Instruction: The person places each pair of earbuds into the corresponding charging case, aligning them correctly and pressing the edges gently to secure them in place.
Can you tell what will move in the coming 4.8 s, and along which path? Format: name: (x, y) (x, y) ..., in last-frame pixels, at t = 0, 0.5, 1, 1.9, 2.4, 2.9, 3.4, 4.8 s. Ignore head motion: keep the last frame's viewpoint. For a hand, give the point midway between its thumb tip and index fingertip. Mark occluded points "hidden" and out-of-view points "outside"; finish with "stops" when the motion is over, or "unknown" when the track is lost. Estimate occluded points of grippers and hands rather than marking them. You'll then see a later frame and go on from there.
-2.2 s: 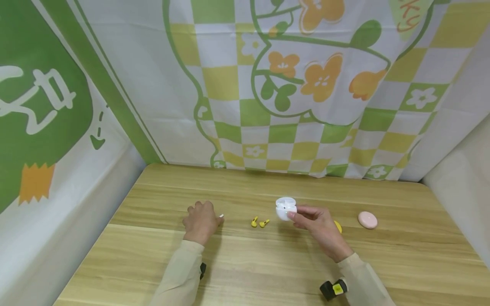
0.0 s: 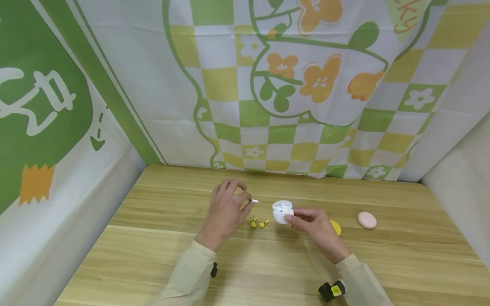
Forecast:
white earbud: (253, 201) (262, 203) (269, 206) hidden hidden hidden hidden hidden
left hand: (246, 202) (254, 203) (260, 206) (266, 208) (267, 211) (268, 211) stops

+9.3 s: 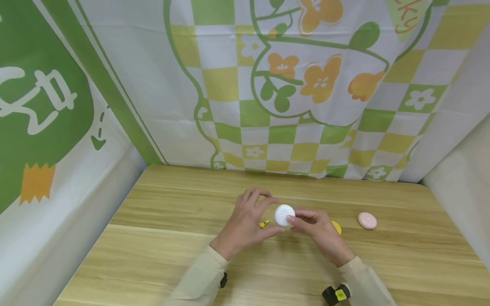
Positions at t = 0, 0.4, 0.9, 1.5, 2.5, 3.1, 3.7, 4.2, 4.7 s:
white charging case: (285, 215) (284, 216) (284, 219) (285, 221) (305, 221) (362, 220) (382, 232) (394, 231) (395, 231)
left hand: (274, 215) (274, 218) (275, 220) (276, 222) (269, 218) (244, 207) (236, 202) (232, 201) (229, 201)
right hand: (279, 214) (277, 215) (279, 216) (280, 222) (298, 220) (353, 219) (374, 230) (385, 230) (387, 229)

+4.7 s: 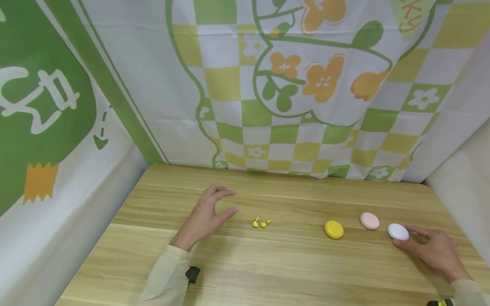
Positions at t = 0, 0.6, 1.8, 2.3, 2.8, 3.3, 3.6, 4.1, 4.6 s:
yellow charging case: (334, 229) (334, 229) (334, 227) (323, 223) (306, 224) (293, 225) (290, 226) (288, 227) (287, 220)
left hand: (231, 200) (237, 206) (246, 209) (259, 210) (269, 212) (276, 215) (277, 217) (277, 223) (275, 216)
right hand: (389, 229) (356, 227) (323, 228) (313, 222) (297, 225) (285, 226) (282, 226) stops

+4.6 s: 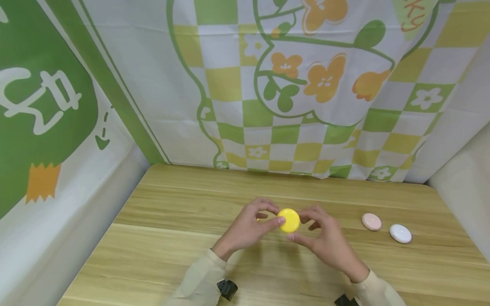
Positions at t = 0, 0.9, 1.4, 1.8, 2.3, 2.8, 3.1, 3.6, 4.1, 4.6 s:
left hand: (276, 217) (276, 220) (276, 216) (276, 215) (277, 215) (275, 212) (272, 208) (253, 215) (250, 227) (250, 225)

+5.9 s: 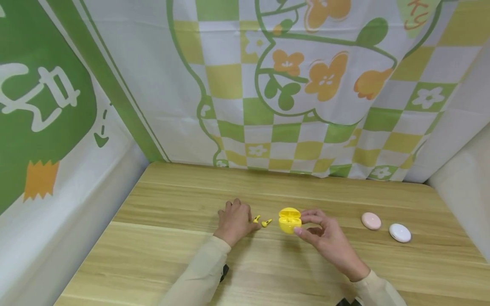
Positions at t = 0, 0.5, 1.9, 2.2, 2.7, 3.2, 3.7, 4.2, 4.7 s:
yellow earbud: (256, 219) (256, 219) (258, 209) (270, 210) (276, 214) (277, 215) (278, 215) (281, 216) (283, 219)
left hand: (249, 224) (249, 223) (250, 210) (260, 210) (268, 214) (269, 214) (270, 215) stops

